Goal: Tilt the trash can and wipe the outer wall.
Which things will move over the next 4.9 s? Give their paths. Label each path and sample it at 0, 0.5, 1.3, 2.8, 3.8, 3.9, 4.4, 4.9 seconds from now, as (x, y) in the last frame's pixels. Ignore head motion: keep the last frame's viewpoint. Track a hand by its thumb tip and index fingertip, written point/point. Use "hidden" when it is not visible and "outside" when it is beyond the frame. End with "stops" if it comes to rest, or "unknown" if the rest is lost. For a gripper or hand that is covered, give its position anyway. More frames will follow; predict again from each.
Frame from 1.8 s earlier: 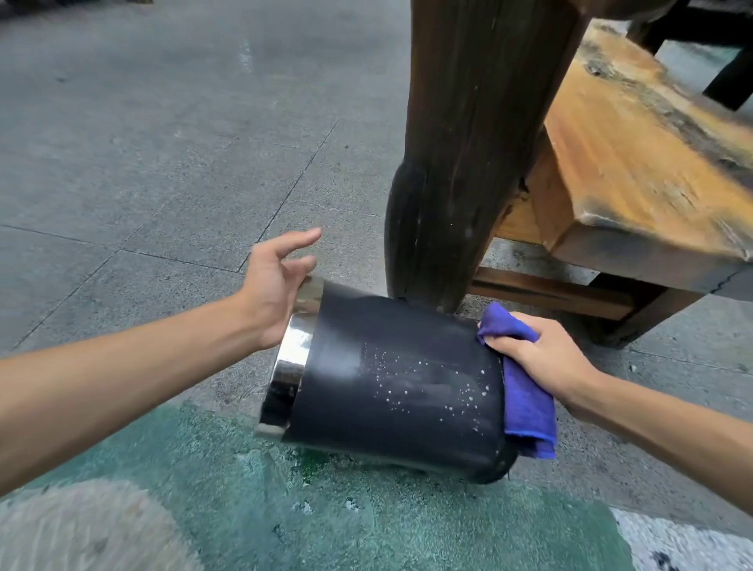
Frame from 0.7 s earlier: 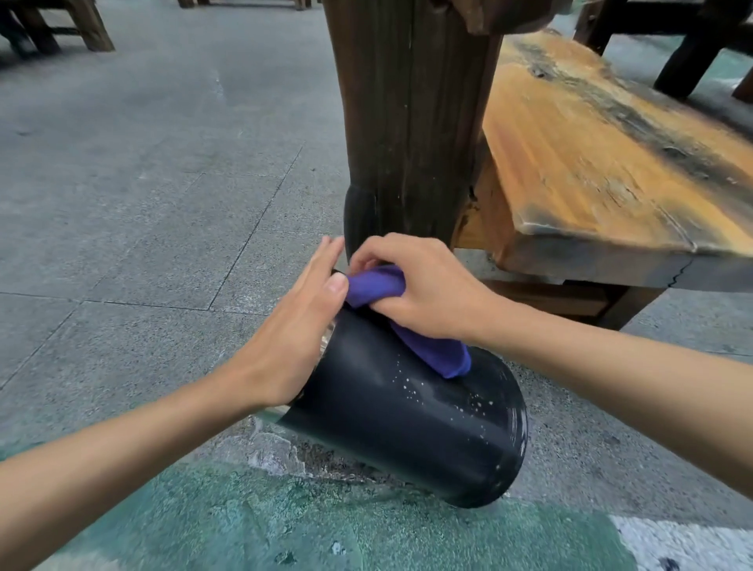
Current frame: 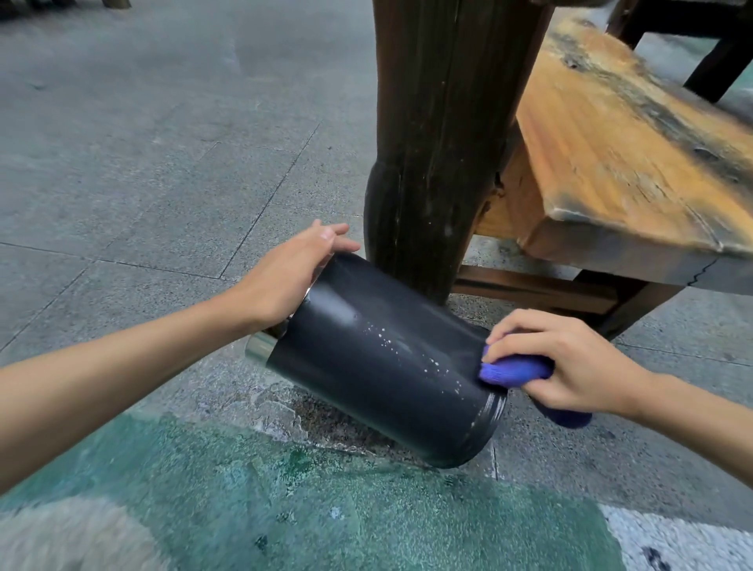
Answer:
black trash can with silver rim: (379, 357) (395, 354) (372, 343) (351, 359) (310, 365) (308, 362) (308, 356) (306, 351)
purple cloth: (527, 379) (400, 297) (540, 365) (472, 338) (432, 327) (429, 320) (435, 314) (424, 314)
left hand: (329, 226)/(363, 247) (334, 194)/(372, 213) (336, 248)/(343, 259) (288, 318)/(301, 307) (348, 318)/(345, 290) (369, 330)/(355, 283) (366, 325)/(344, 281) (366, 316)/(340, 277)
right hand: (525, 374)/(485, 362) (365, 263)/(335, 245) (517, 323)/(509, 305) (440, 282)/(436, 275) (398, 277)/(395, 265) (395, 276)/(399, 245) (401, 274)/(373, 269) (413, 294)/(385, 281)

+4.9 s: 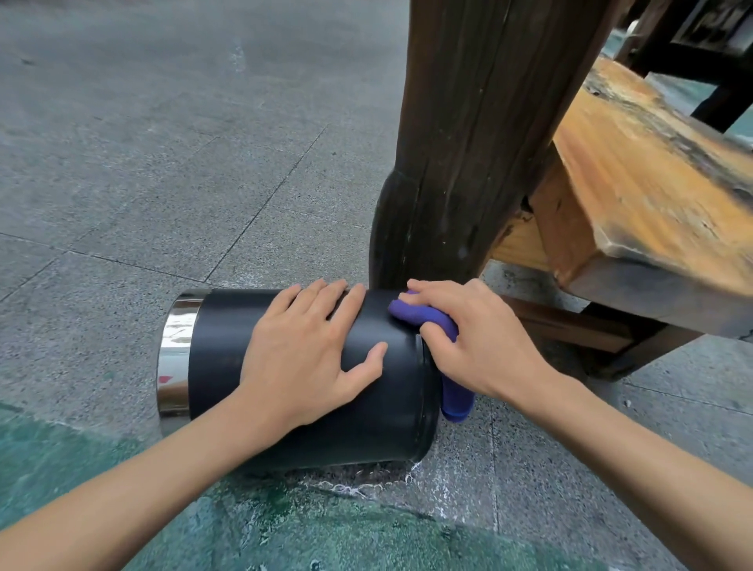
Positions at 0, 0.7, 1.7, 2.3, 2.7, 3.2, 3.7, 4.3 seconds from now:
black trash can with silver rim: (300, 379) (305, 367) (304, 354) (302, 354) (301, 354) (301, 356) (302, 359) (306, 362)
purple cloth: (441, 347) (426, 416) (420, 396) (416, 385) (400, 387) (396, 437) (403, 468) (424, 445)
left hand: (374, 343)/(345, 295) (366, 311)/(349, 276) (355, 303)/(352, 267) (355, 297)/(358, 268) (358, 296)/(359, 268) (353, 309)/(357, 278) (353, 330)/(357, 289) (287, 411)/(284, 352)
right hand: (431, 324)/(398, 305) (427, 425)/(407, 392) (424, 400)/(403, 354) (409, 375)/(392, 327) (399, 411)/(395, 342) (400, 473)/(389, 400) (413, 497)/(396, 433) (411, 395)/(416, 377)

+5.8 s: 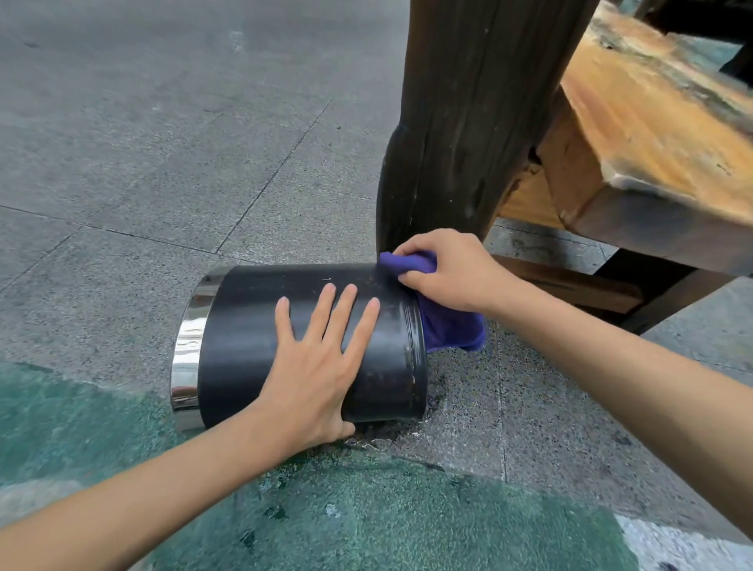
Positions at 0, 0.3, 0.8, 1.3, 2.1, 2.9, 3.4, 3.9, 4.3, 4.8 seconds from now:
black trash can with silver rim: (301, 345) (299, 341) (298, 328) (295, 327) (316, 287) (321, 284) (327, 290) (293, 374) (288, 373) (287, 367)
purple cloth: (438, 308) (422, 320) (409, 351) (415, 374) (449, 294) (425, 314) (427, 311) (416, 329) (405, 329) (405, 321)
left hand: (348, 445)/(363, 306) (351, 427)/(351, 294) (356, 409)/(356, 267) (353, 415)/(371, 301) (399, 339)/(388, 226) (372, 326)/(342, 238) (333, 334)/(316, 239) (312, 323)/(279, 240) (348, 325)/(324, 266) (350, 310)/(342, 271)
right hand: (403, 279)/(391, 266) (408, 303)/(380, 275) (418, 392)/(393, 339) (422, 385)/(400, 346) (428, 251)/(407, 228) (424, 343)/(418, 274) (426, 333)/(417, 264) (396, 307)/(376, 265) (391, 304)/(371, 268) (386, 299)/(373, 260)

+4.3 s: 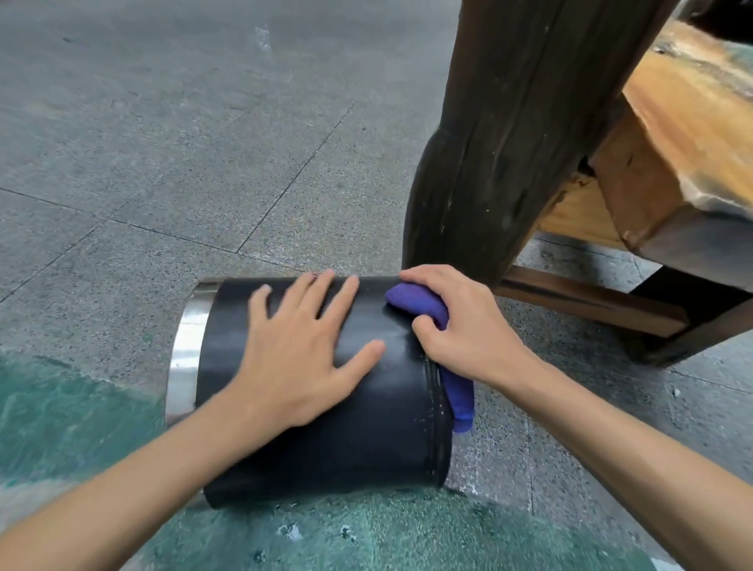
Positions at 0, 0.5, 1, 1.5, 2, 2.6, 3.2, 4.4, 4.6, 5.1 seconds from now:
black trash can with silver rim: (312, 389) (310, 380) (312, 372) (310, 373) (311, 373) (313, 373) (317, 346) (365, 355) (352, 348) (418, 370)
purple cloth: (438, 347) (436, 338) (427, 365) (434, 422) (447, 465) (511, 415) (501, 370) (312, 266) (375, 299) (542, 334)
left hand: (378, 341)/(353, 275) (379, 323)/(371, 280) (377, 304)/(371, 266) (377, 304)/(370, 265) (377, 303)/(369, 266) (358, 301)/(363, 274) (197, 307)/(214, 327) (310, 324)/(303, 320) (312, 323)/(307, 320) (305, 359)/(288, 343)
right hand: (425, 321)/(402, 279) (418, 314)/(405, 270) (415, 377)/(411, 324) (434, 456)/(423, 394) (453, 510)/(430, 471) (512, 460)/(501, 426) (494, 360)/(480, 313) (291, 250)/(294, 195) (390, 234)/(379, 198) (501, 292)/(487, 303)

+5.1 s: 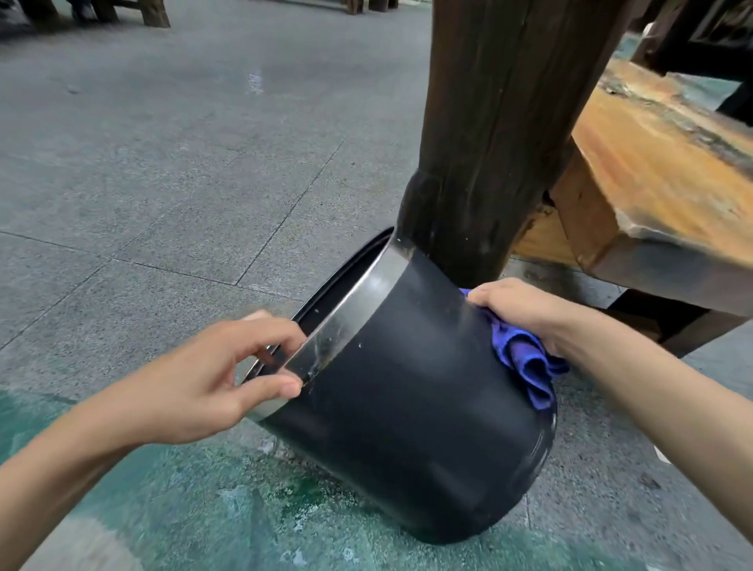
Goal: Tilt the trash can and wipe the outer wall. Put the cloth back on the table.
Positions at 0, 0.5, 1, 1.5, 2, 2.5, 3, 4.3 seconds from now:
black trash can with silver rim: (406, 389) (410, 396) (408, 363) (415, 374) (416, 372) (388, 367) (391, 357) (405, 336)
purple cloth: (521, 351) (405, 267) (391, 416) (496, 311) (526, 359) (478, 431) (520, 322) hidden
left hand: (305, 382)/(289, 370) (340, 356)/(341, 350) (343, 325)/(381, 310) (379, 357)/(403, 338) (424, 345)/(428, 357) (352, 391)/(376, 403) (355, 394)/(389, 403) unknown
right hand: (482, 314)/(471, 325) (392, 250)/(383, 219) (362, 450)/(346, 446) (499, 270)/(496, 250) (557, 315)/(550, 312) (487, 367)/(476, 359) (524, 280)/(511, 275) unknown

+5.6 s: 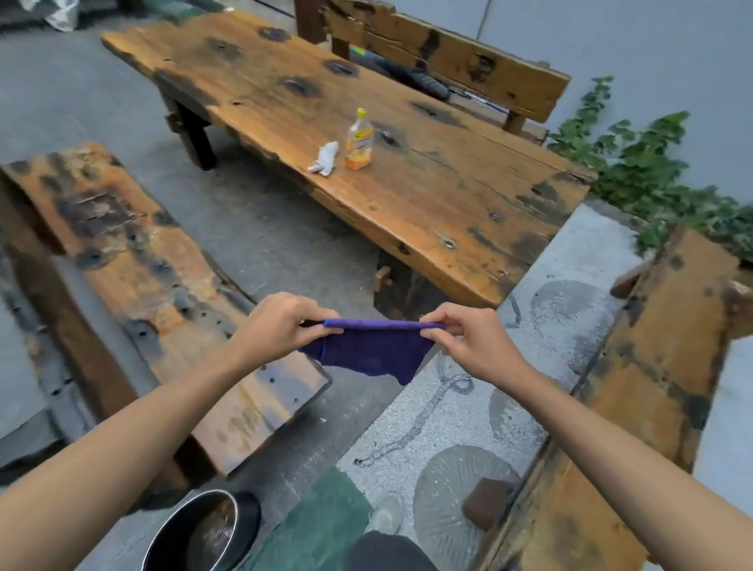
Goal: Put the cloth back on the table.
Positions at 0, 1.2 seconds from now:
purple cloth: (371, 347) (475, 253)
left hand: (339, 326)/(343, 326) (464, 231)/(457, 233)
right hand: (427, 333)/(422, 329) (514, 258)/(509, 251)

